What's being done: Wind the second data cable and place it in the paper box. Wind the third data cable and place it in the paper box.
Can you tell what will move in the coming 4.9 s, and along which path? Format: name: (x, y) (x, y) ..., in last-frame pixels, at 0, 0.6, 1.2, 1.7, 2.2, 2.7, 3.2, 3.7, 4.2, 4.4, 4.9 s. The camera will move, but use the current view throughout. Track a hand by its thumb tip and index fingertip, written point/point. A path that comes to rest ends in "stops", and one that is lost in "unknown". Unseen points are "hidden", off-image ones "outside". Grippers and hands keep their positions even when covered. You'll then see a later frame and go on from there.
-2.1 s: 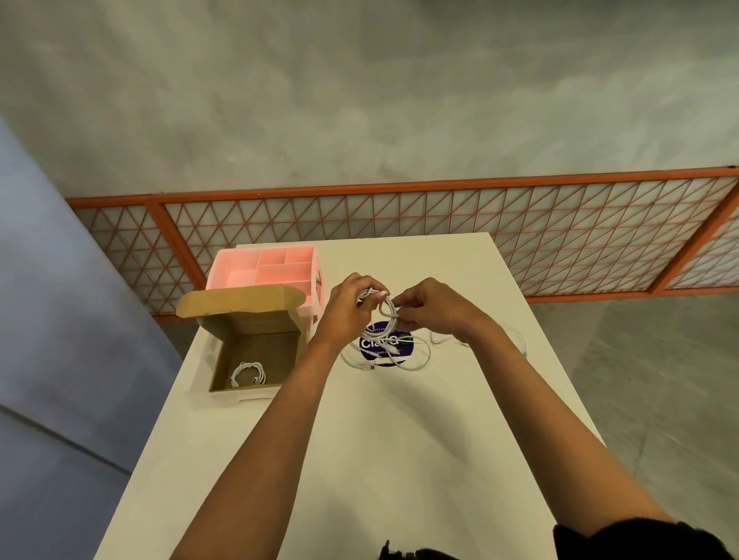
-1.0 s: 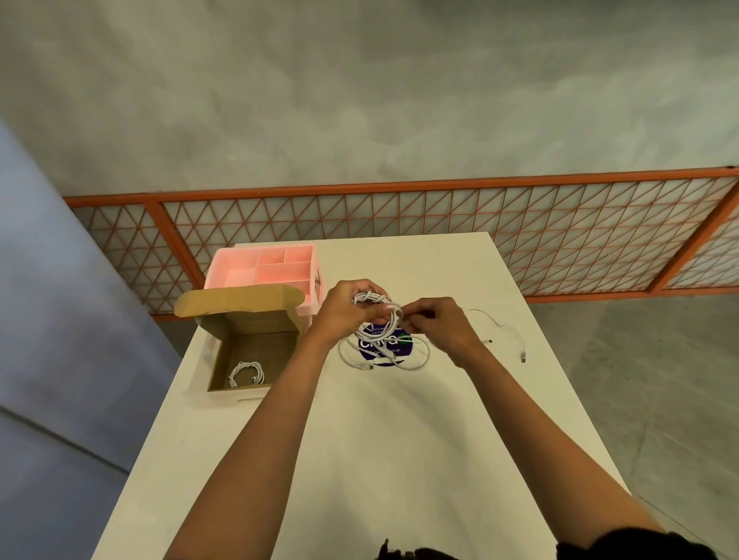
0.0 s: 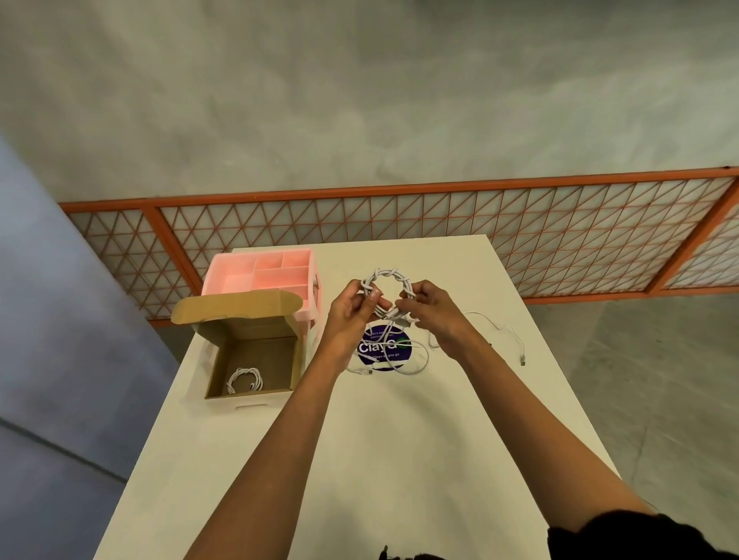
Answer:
white data cable: (388, 294) (398, 298) (386, 298) (390, 304) (383, 317) (340, 355) (279, 355) (265, 360) (265, 374) stops
left hand: (379, 292)/(382, 295) (389, 293)/(392, 299) (374, 296)/(382, 299) (379, 299)/(386, 295) (363, 309)/(374, 303) (323, 351)/(321, 348) (264, 353)/(262, 348) (251, 365)/(251, 365) (257, 371)/(257, 374) (256, 356)/(256, 359) (341, 343)/(344, 339)
right hand: (397, 302)/(402, 297) (404, 313)/(407, 302) (398, 295)/(400, 284) (402, 299)/(398, 288) (397, 306)/(394, 305) (354, 348)/(358, 348) (300, 349)/(296, 348) (276, 347)/(278, 349) (269, 366)/(274, 368) (278, 359)/(274, 365) (373, 331)/(365, 334)

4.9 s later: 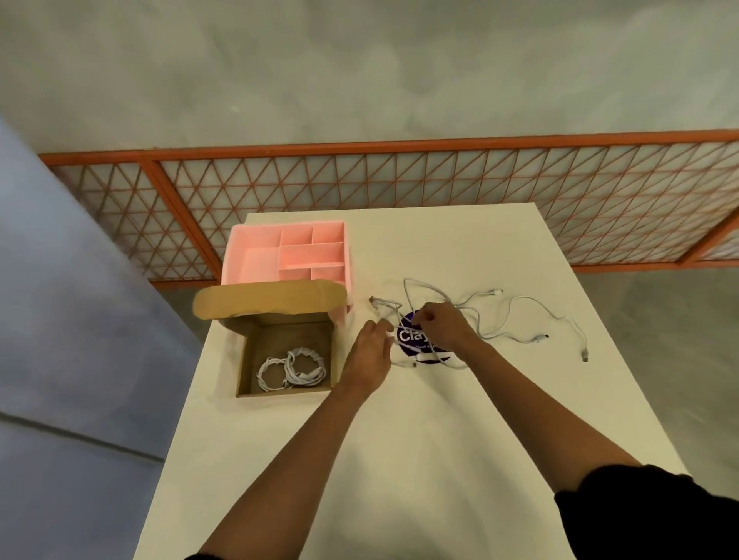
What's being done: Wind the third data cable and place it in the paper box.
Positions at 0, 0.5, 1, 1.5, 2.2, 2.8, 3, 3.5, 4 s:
white data cable: (464, 308) (440, 290) (448, 253) (488, 281) (480, 337) (527, 297) (522, 349) (501, 376) (532, 311)
left hand: (388, 336)/(391, 330) (380, 319)/(391, 295) (406, 264)/(403, 268) (454, 252)/(441, 234) (483, 271)/(463, 256) (464, 286)/(471, 319) (448, 257)/(473, 264) (424, 243)/(453, 244) (452, 272)/(479, 289)
right hand: (425, 323)/(413, 324) (424, 307)/(412, 305) (465, 241)/(453, 232) (521, 264)/(514, 246) (510, 269)/(497, 278) (577, 208)/(557, 221) (528, 255)/(518, 272) (452, 328)/(451, 341) (477, 278)/(494, 280)

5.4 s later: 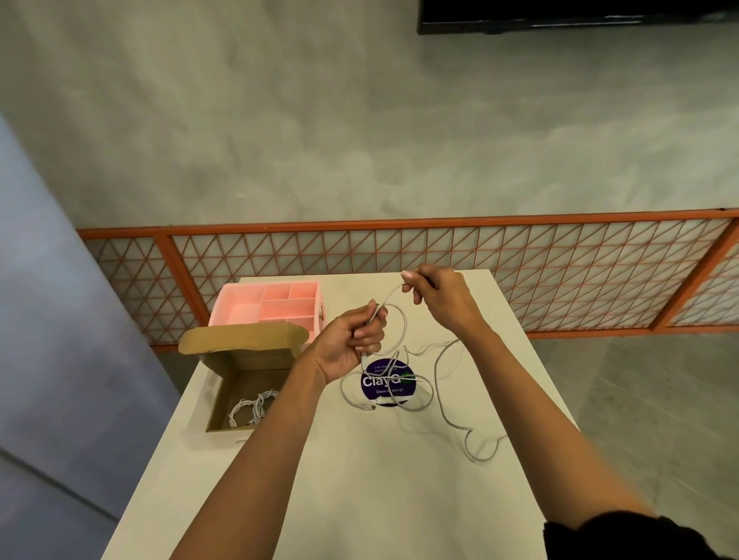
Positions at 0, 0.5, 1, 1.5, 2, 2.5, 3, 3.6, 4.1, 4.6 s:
white data cable: (440, 358) (412, 358) (411, 394) (382, 333) (394, 330) (405, 325) (400, 320) (399, 321) (396, 317) (398, 315)
left hand: (376, 302)/(385, 316) (363, 282)/(390, 277) (358, 284)/(375, 283) (378, 303)/(387, 311) (396, 321)/(422, 335) (392, 304)/(388, 321) (379, 301)/(381, 319) (379, 296)/(385, 318) (374, 287)/(383, 312) (378, 284)/(385, 303)
right hand: (404, 270)/(406, 291) (419, 301)/(412, 316) (383, 335)/(384, 354) (386, 329)/(402, 355) (395, 290)/(413, 302) (408, 286)/(402, 316) (398, 318)/(395, 322) (402, 329)/(391, 323) (404, 295)/(404, 308) (415, 278)/(412, 292)

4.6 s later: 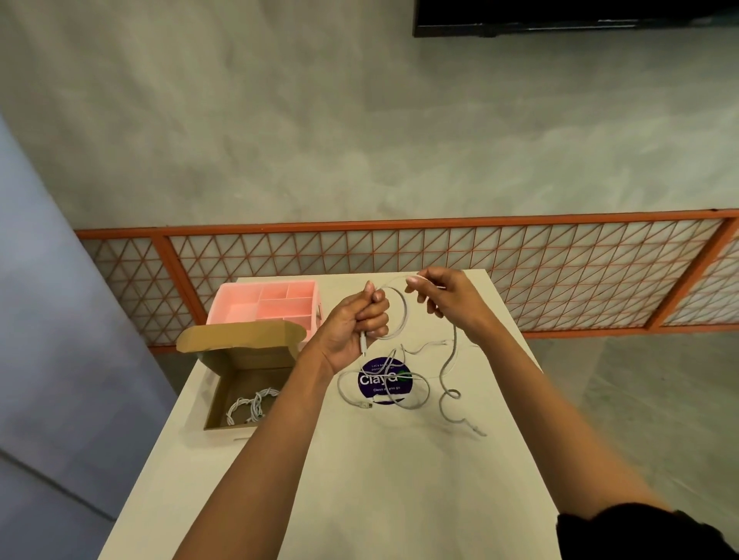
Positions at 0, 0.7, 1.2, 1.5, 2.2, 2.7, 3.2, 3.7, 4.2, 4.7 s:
white data cable: (394, 312) (381, 307) (380, 323) (393, 326) (395, 325) (387, 308) (391, 321) (377, 308) (386, 324) (393, 326)
left hand: (374, 282)/(381, 300) (385, 279)/(396, 269) (386, 306)/(394, 303) (396, 308)/(410, 321) (384, 297)/(384, 315) (377, 288)/(384, 309) (378, 291)/(372, 312) (360, 280)/(352, 303) (374, 292)/(360, 316) (382, 294)/(368, 319)
right hand: (410, 276)/(408, 289) (393, 347)/(394, 354) (379, 319)/(401, 358) (400, 276)/(406, 293) (394, 289)/(403, 322) (396, 267)/(399, 301) (411, 277)/(410, 296) (414, 328)/(416, 342) (447, 288)/(434, 296) (436, 275)/(425, 279)

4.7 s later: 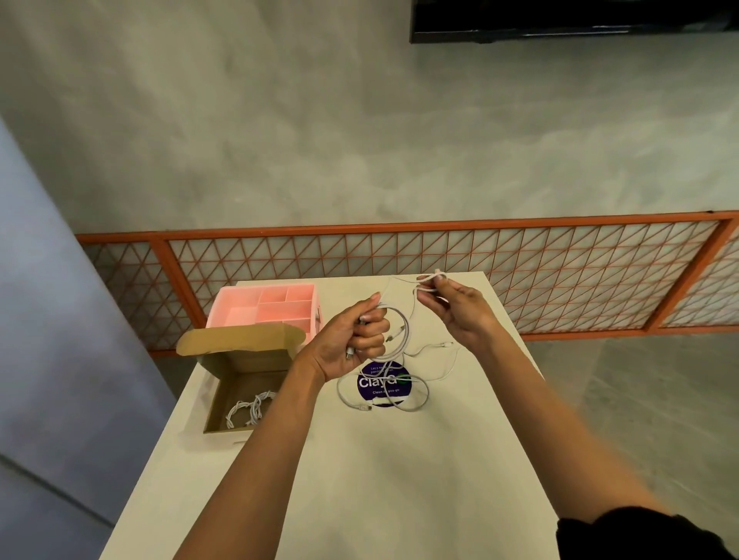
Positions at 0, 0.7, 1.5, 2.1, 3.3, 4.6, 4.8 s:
white data cable: (391, 328) (388, 324) (377, 322) (368, 318) (389, 318) (370, 304) (371, 304)
left hand: (380, 296)/(367, 321) (375, 291)/(364, 316) (365, 297)/(364, 318) (351, 293)/(346, 316) (374, 298)/(374, 321) (369, 277)/(365, 288) (374, 276)/(369, 287)
right hand: (435, 277)/(423, 282) (391, 313)/(379, 328) (390, 297)/(382, 287) (388, 315)/(402, 307) (413, 275)/(407, 291) (402, 301)/(403, 302) (405, 325)/(413, 304)

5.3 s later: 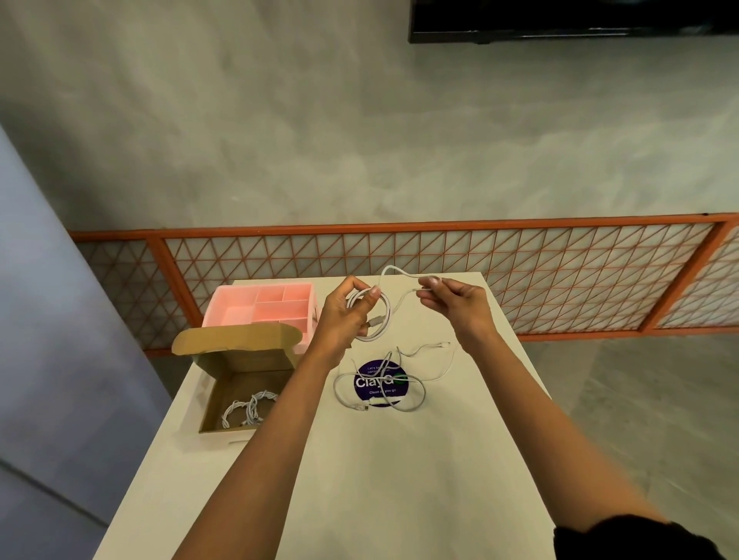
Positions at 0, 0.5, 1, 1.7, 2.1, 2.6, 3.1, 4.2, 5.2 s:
white data cable: (372, 313) (376, 314) (371, 316) (357, 308) (360, 306) (360, 314) (354, 319) (371, 316) (359, 308)
left hand: (379, 288)/(371, 299) (385, 290)/(378, 300) (379, 293)/(369, 303) (361, 284)/(350, 297) (366, 281)/(357, 292) (360, 288)/(353, 302) (358, 295)/(350, 305) (353, 295)/(357, 310) (368, 289)/(363, 282)
right hand: (432, 282)/(422, 281) (405, 296)/(398, 298) (371, 321)/(368, 321) (371, 301)/(377, 307) (387, 288)/(387, 295) (387, 286)/(385, 296) (401, 284)/(406, 298) (398, 302)/(402, 310) (409, 303)/(403, 317)

